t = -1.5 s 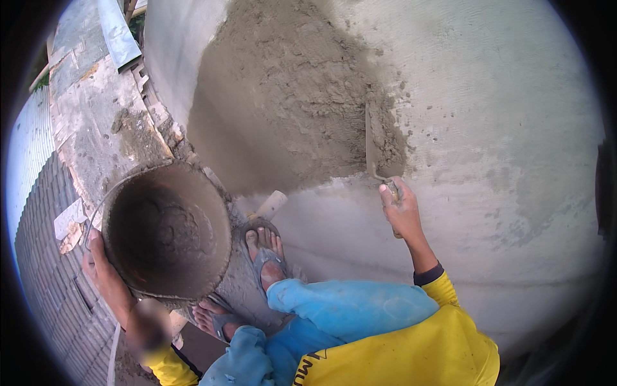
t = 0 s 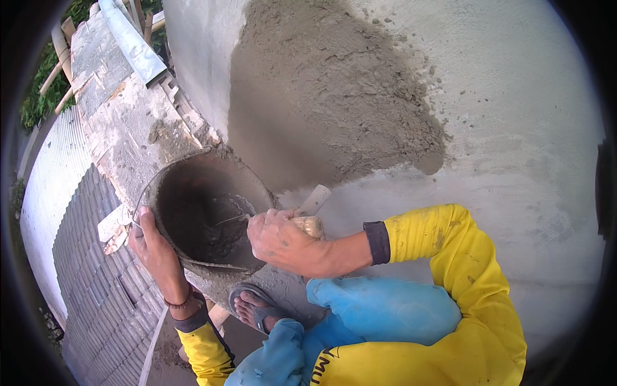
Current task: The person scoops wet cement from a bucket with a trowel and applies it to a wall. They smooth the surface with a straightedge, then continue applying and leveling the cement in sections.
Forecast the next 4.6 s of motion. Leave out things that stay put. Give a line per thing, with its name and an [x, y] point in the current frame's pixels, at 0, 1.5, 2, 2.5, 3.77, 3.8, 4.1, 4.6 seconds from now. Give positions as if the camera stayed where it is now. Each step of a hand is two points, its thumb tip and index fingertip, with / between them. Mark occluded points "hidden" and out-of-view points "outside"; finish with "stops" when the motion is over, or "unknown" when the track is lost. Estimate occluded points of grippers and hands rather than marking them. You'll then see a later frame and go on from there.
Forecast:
cement-coated bucket: [207, 212] [209, 236] [205, 238] [155, 215] [158, 225] stops
pointed trowel with wooden handle: [246, 218] [265, 215] [249, 232] [203, 236] [311, 64] [314, 65] [304, 80] [304, 94]
left hand: [138, 206]/[158, 223] [173, 217]/[186, 234] [143, 248]/[164, 252] [104, 265]/[114, 254] [109, 268]/[119, 259] [109, 267]/[119, 258] [106, 266]/[117, 258] [105, 271]/[117, 256]
right hand: [275, 231]/[272, 220] [284, 225]/[276, 214] [276, 234]/[272, 222] [248, 236]/[241, 216] [314, 81]/[318, 85] [318, 81]/[322, 85] [320, 100]/[328, 95] [313, 105]/[316, 111]

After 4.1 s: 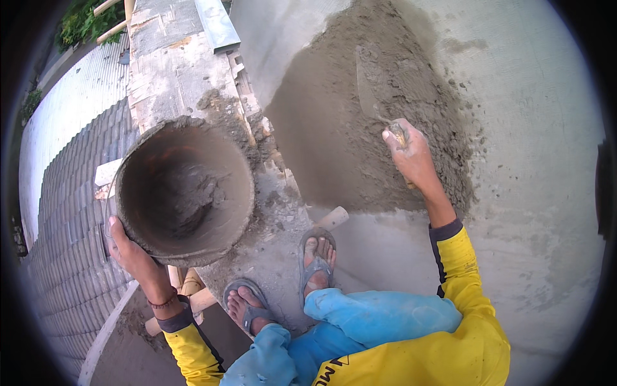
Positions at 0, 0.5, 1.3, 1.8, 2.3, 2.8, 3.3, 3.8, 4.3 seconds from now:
pointed trowel with wooden handle: [374, 110] [366, 121] [371, 132] [380, 142] [428, 132] [377, 142] [411, 159] [328, 195] [337, 156]
left hand: [111, 217]/[126, 212] [108, 221]/[126, 210] [111, 219]/[124, 210] [110, 218]/[124, 211] [107, 222]/[122, 213] [108, 222]/[123, 213] [110, 222]/[122, 211] [106, 222]/[119, 213] [102, 227]/[114, 219]
right hand: [383, 133]/[389, 130] [372, 135]/[372, 140] [373, 146]/[374, 151] [394, 171]/[393, 170] [428, 149]/[424, 157] [381, 156]/[382, 161] [412, 174]/[413, 182] [353, 194]/[347, 200] [340, 164]/[344, 169]

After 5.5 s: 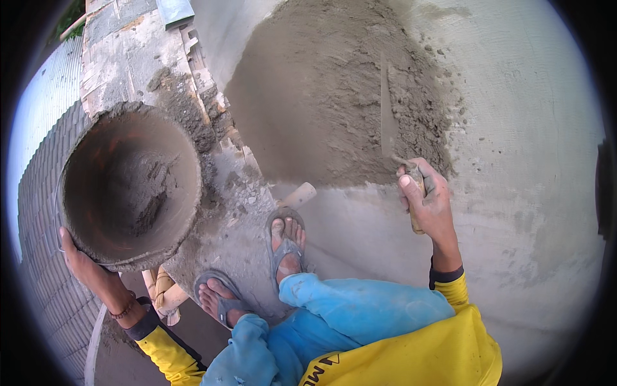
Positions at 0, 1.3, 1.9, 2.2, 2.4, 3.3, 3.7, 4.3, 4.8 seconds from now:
cement-coated bucket: [131, 187] [157, 186] [147, 183] [143, 183] [142, 183] [140, 183] [141, 182] [145, 180] [134, 135]
pointed trowel with wooden handle: [389, 147] [194, 208] [223, 212] [372, 171] [388, 166] [394, 169] [344, 197] [374, 154] [256, 106]
left hand: [65, 228]/[76, 215] [92, 193]/[112, 218] [62, 203]/[74, 201] [63, 208]/[72, 202] [62, 207]/[72, 200] [65, 204]/[76, 199] [64, 204]/[72, 201] [72, 195]/[89, 186] [50, 160]/[67, 145]
right hand: [402, 182]/[400, 175] [230, 210]/[218, 194] [274, 233]/[266, 209] [371, 187]/[367, 193] [396, 187]/[392, 183] [398, 190]/[400, 191] [377, 222]/[377, 210] [387, 184]/[388, 188] [286, 157]/[292, 132]

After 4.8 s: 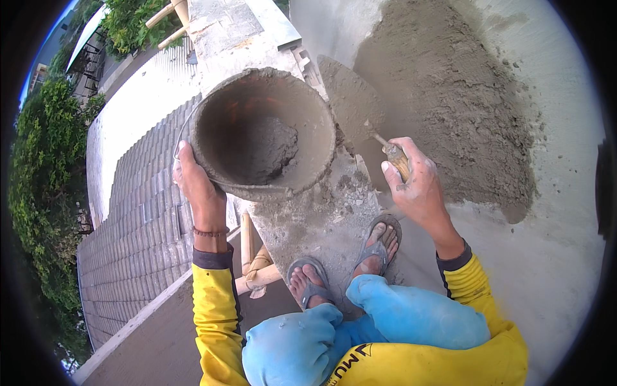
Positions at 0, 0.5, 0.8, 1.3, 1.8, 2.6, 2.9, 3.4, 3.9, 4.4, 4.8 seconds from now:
cement-coated bucket: [263, 134] [226, 98] [210, 101] [243, 88] stops
pointed trowel with wooden handle: [364, 121] [372, 123] [389, 172] [378, 335] outside hidden hidden hidden hidden hidden hidden
long aluminum straightedge: [273, 18] [273, 18] [273, 18] [273, 18] [273, 1] outside [334, 30] [353, 97] [369, 132] [385, 160] [387, 150]
left hand: [180, 142]/[198, 134] [182, 123]/[195, 124] [162, 107]/[172, 116] [267, 9]/[259, 19] [315, 26]/[308, 33] outside [369, 54]/[361, 57] [338, 68]/[344, 75] [356, 76]/[352, 81] [382, 116]/[372, 123] [381, 109]/[370, 117]
right hand: [389, 165]/[394, 144] [380, 160]/[384, 149] [394, 203]/[399, 194] [363, 339]/[362, 344] outside [445, 305]/[453, 297] [418, 163]/[434, 135] [422, 206]/[424, 197] [437, 293]/[437, 287] [438, 297]/[437, 299] [432, 279]/[432, 278]

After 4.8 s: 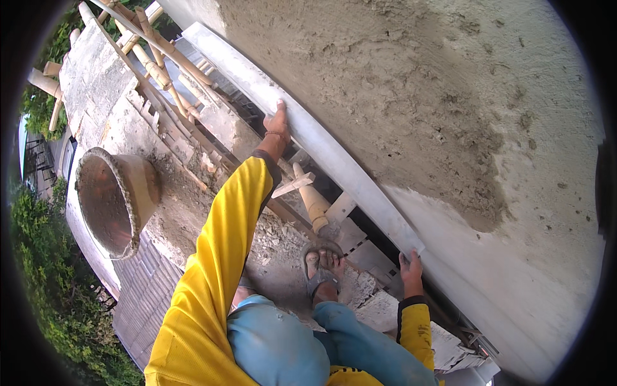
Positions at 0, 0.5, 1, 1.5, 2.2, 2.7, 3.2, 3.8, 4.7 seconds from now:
long aluminum straightedge: [310, 135] [303, 133] [306, 128] [308, 131] [311, 129] [309, 115] [334, 136] [354, 150] [316, 119]
left hand: [280, 98]/[276, 107] [271, 92]/[262, 100] [278, 85]/[264, 91] [271, 84]/[266, 91] [266, 76]/[263, 89] [261, 67]/[261, 76] [287, 82]/[287, 85] [307, 92]/[306, 94] [250, 37]/[254, 45]
right hand: [413, 249]/[414, 245] [410, 237]/[410, 236] [412, 235]/[412, 236] [412, 234]/[412, 233] [419, 239]/[421, 235] [426, 239]/[428, 236] [445, 258]/[445, 254] [463, 274]/[461, 271] [452, 258]/[452, 254]

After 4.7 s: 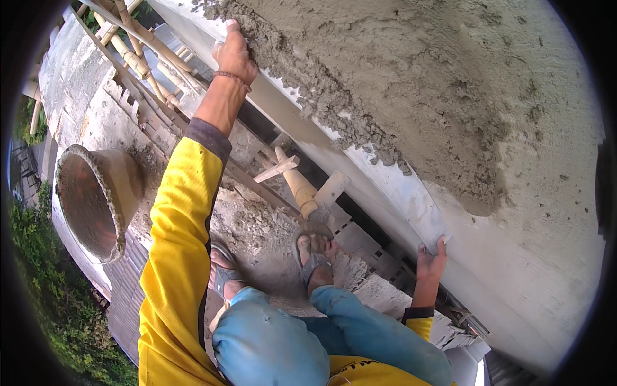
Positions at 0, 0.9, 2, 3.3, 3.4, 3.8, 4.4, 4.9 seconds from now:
long aluminum straightedge: [304, 101] [363, 151] [335, 84] [352, 108] [341, 99] [321, 95] [295, 96] [320, 100]
left hand: [236, 16]/[239, 26] [307, 59]/[300, 61] outside/[265, 7] [250, 4]/[276, 2] outside [234, 20]/[243, 29] [182, 57]/[222, 57] [180, 30]/[222, 49]
right hand: [443, 240]/[442, 236] [475, 276]/[472, 270] [472, 266]/[469, 260] [475, 269]/[470, 261] [473, 264]/[469, 256] [473, 263]/[469, 256] [478, 294]/[483, 278] [498, 317]/[511, 302]

